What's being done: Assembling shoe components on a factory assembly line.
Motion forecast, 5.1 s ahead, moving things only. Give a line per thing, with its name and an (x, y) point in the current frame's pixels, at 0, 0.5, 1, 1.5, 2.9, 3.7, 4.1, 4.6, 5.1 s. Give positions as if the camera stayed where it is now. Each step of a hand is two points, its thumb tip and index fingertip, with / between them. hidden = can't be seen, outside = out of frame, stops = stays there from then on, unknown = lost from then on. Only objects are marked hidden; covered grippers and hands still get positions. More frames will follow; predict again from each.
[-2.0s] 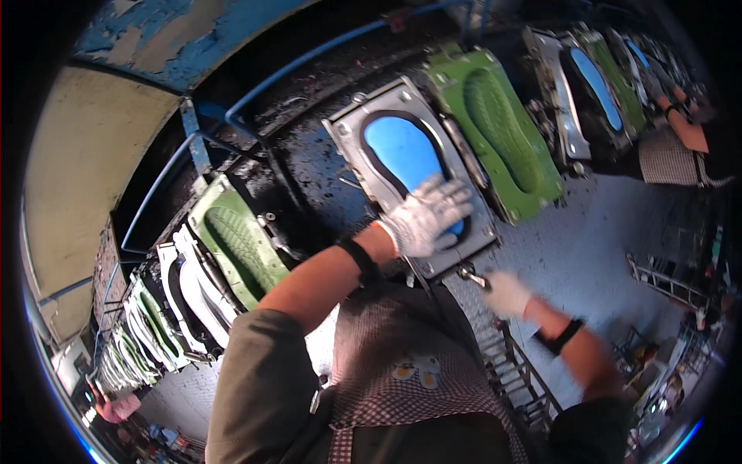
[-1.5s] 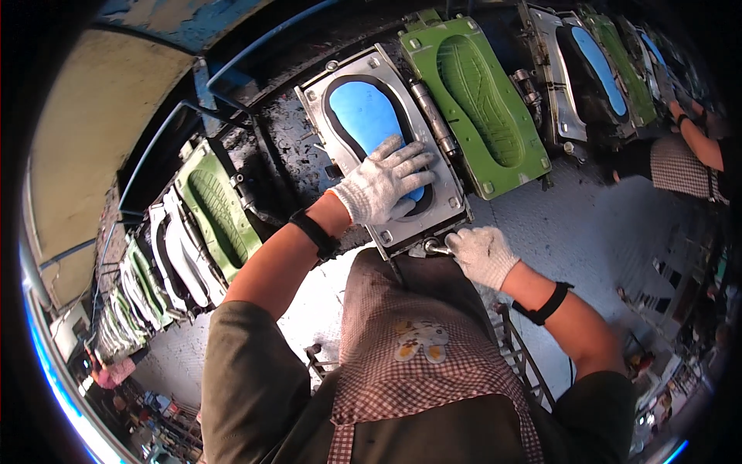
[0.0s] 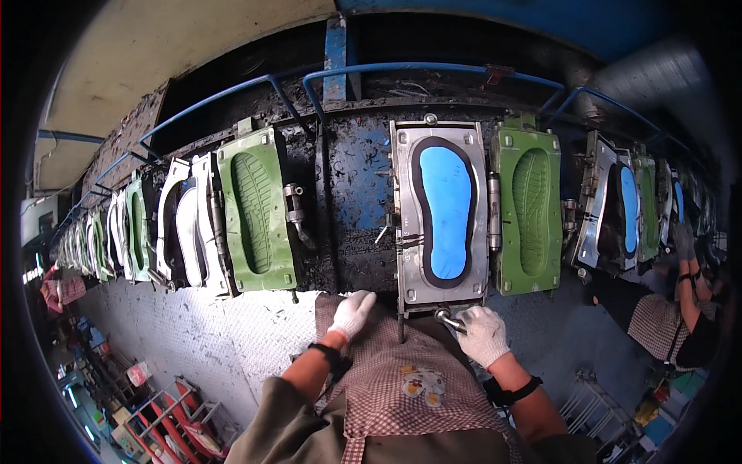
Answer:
metal clamp lever: (454, 322) (458, 323) (470, 331) stops
left hand: (372, 297)/(369, 296) (458, 271)/(458, 236) (459, 174)/(448, 156) (571, 265)/(579, 240) (621, 251)/(626, 236) (626, 264)/(628, 251) (625, 267)/(629, 255) (624, 254)/(632, 246) (625, 258)/(635, 244)
right hand: (460, 330)/(462, 320) (464, 330)/(462, 317) (560, 306)/(563, 293) (605, 198)/(607, 187) (627, 255)/(629, 239) (631, 230)/(629, 233) (610, 189)/(615, 175) (609, 306)/(602, 308) (615, 293)/(613, 290)

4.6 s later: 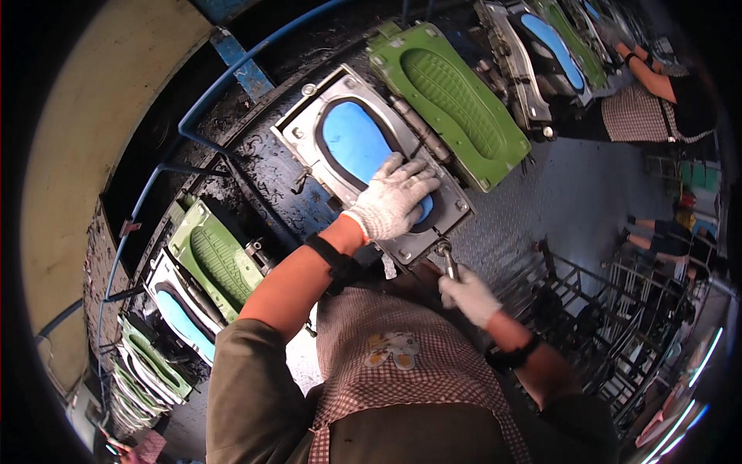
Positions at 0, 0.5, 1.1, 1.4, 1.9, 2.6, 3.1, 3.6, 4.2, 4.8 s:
black shoe with blue sole: (553, 51) (553, 51) (553, 51) (553, 51) (553, 51) (543, 47) (535, 58) (536, 57) (529, 51) (540, 67)
silver hinged mold frame: (516, 64) (516, 64) (516, 64) (516, 64) (516, 64) (516, 64) (524, 65) (534, 62) stops
metal clamp lever: (450, 264) (453, 247) (455, 246) (452, 247) (460, 245) (475, 235) (487, 227) stops
left hand: (418, 209)/(434, 184) (417, 218)/(431, 182) (345, 281)/(351, 281) (366, 201)/(346, 186) (386, 132)/(358, 112) (493, 125)/(481, 100) (558, 116)/(523, 111) (566, 97)/(536, 79) (566, 86)/(556, 82) (581, 104)/(576, 88)
right hand: (442, 281)/(439, 283) (462, 246)/(460, 241) (466, 247)/(461, 238) (470, 245)/(466, 239) (470, 250)/(463, 238) (527, 43)/(521, 37) (517, 35)/(513, 33) (540, 39)/(526, 23) (563, 69)/(561, 74) (523, 43)/(516, 33)

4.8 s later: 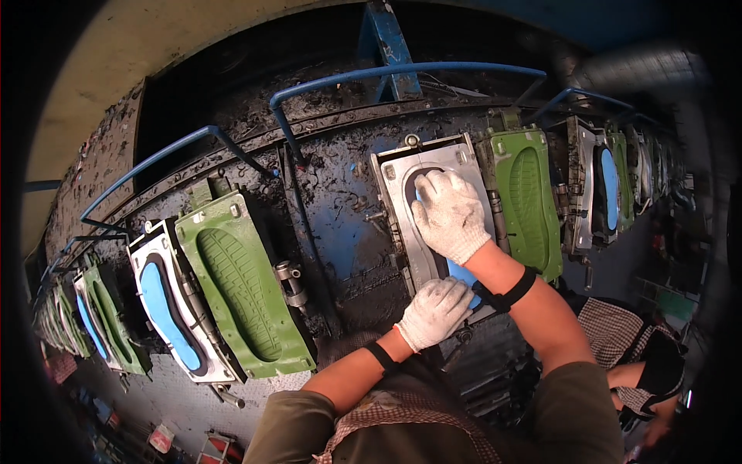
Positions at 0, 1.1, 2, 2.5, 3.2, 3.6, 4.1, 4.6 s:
black shoe with blue sole: (446, 238) (425, 227) (436, 226) (435, 213) (435, 227) (433, 225) (439, 218) (455, 238)
metal clamp lever: (456, 351) (474, 339) (482, 334) (473, 331) (502, 343) stops
left hand: (467, 312)/(471, 293) (457, 300)/(489, 279) (351, 312)/(346, 304) (486, 254)/(487, 226) (473, 296)/(466, 267) (463, 293)/(460, 274) (465, 291)/(461, 270) (476, 195)/(454, 168)
right hand: (421, 207)/(423, 187) (476, 349)/(479, 343) (487, 315)/(487, 310) (474, 345)/(476, 328) (494, 276)/(491, 272) (476, 275)/(478, 271) (470, 283)/(473, 277) (526, 307)/(526, 293)

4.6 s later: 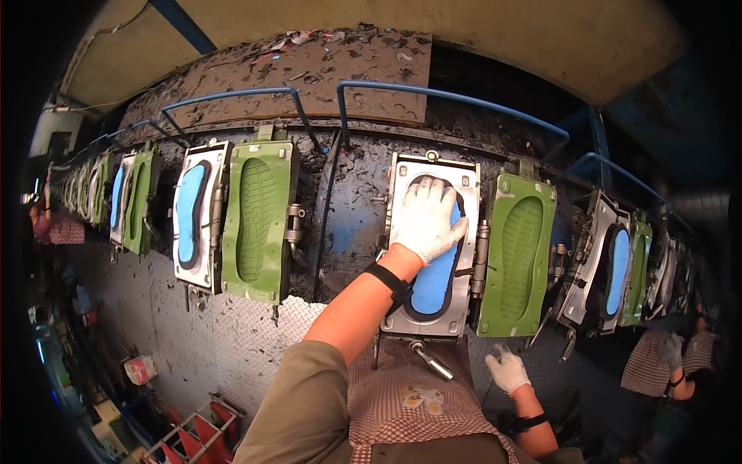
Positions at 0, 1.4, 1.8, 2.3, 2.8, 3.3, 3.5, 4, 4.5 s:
black shoe with blue sole: (616, 270) (615, 261) (611, 264) (645, 282) (620, 273) stops
silver hinged mold frame: (586, 258) (586, 258) (589, 262) (604, 275) (612, 278) (621, 295) (621, 295) hidden hidden
left hand: (463, 220)/(451, 191) (559, 382)/(574, 363) (559, 301)/(543, 278) (582, 313)/(560, 289) (580, 311)/(557, 285) (532, 359)/(528, 338) (447, 381)/(441, 366) (331, 406)/(329, 399) (158, 302)/(165, 308)
right hand: (490, 359)/(497, 348) (592, 248)/(595, 248) (600, 246)/(600, 242) (666, 256)/(678, 243) (601, 310)/(609, 292) (585, 341)/(588, 331) (518, 391)/(517, 379) (379, 408)/(379, 397) (241, 359)/(248, 352)

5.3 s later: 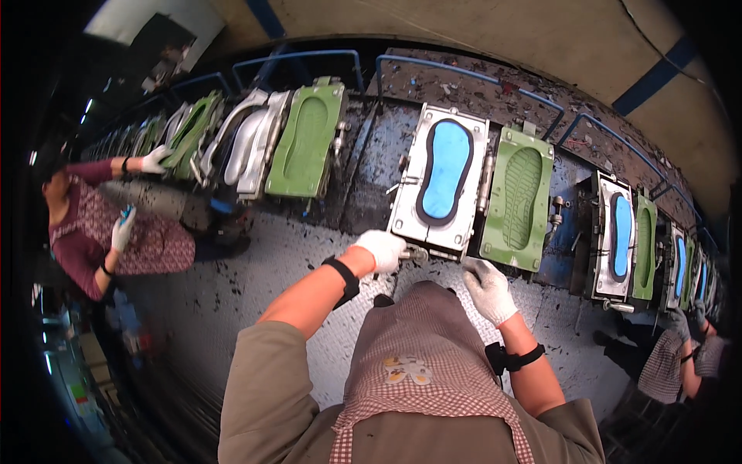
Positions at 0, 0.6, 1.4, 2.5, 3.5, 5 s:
black shoe with blue sole: (446, 171) (449, 168) (446, 171) (604, 340) (583, 322) (627, 306)
silver hinged mold frame: (414, 174) (388, 145) stops
silver hinged mold frame: (604, 235) (604, 235) (604, 235) (604, 235) (611, 231) (579, 207)
metal clamp lever: (403, 253) (342, 203) stops
metal clamp lever: (620, 306) (620, 306) (620, 306) (615, 302) hidden (558, 263)
silver foot-shaped shoe last: hidden hidden (432, 178) (465, 166) stops
left hand: (391, 259)/(392, 255) (410, 222)/(394, 210) (438, 232)/(437, 205) (419, 321)/(416, 318) (620, 294)/(612, 290) (595, 271)/(590, 254)
right hand: (468, 275)/(467, 262) (432, 234)/(439, 201) (430, 219)/(433, 190) (616, 319)/(612, 310) (562, 290)/(563, 283) (605, 271)/(609, 263)

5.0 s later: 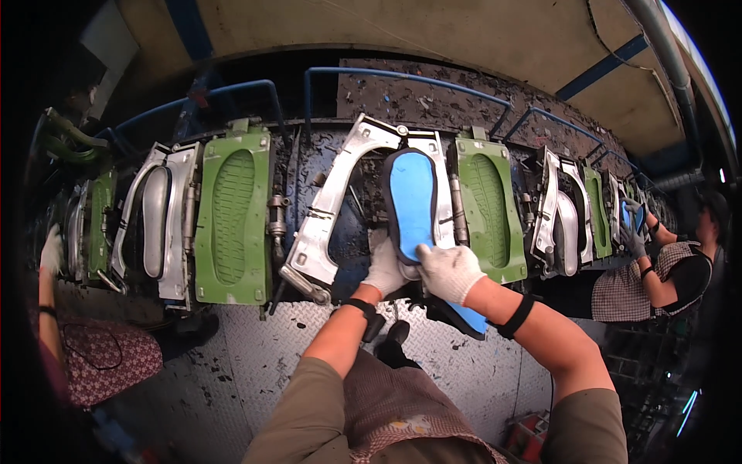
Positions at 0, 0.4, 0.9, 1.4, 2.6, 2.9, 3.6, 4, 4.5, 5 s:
black shoe with blue sole: (461, 317) (468, 273) (613, 269) (638, 242) (610, 248) (610, 247) (611, 253) (612, 249) (611, 258) (611, 258)
black shoe with blue sole: (412, 203) (448, 189) (651, 237) (657, 229) (622, 246) (622, 245) (624, 250) (628, 252) (627, 260) (627, 260)
silver foot-shaped shoe last: (408, 264) (409, 259) (427, 210) (467, 214) stops
left hand: (422, 265)/(412, 243) (378, 305)/(382, 293) (389, 269)/(383, 252) (359, 358)/(349, 349) (466, 369)/(456, 363) (476, 365)/(465, 361) (499, 366)/(487, 363) (505, 371)/(494, 368) (481, 392)/(468, 390) (490, 415)/(479, 410)
right hand: (420, 268)/(427, 256) (467, 202)/(470, 201) (667, 278)/(663, 268) (669, 252)/(666, 249) (627, 266)/(625, 267) (625, 265)/(624, 265) (628, 265)/(627, 263) (617, 256)/(613, 251) (601, 301)/(597, 305) (550, 363)/(547, 361)

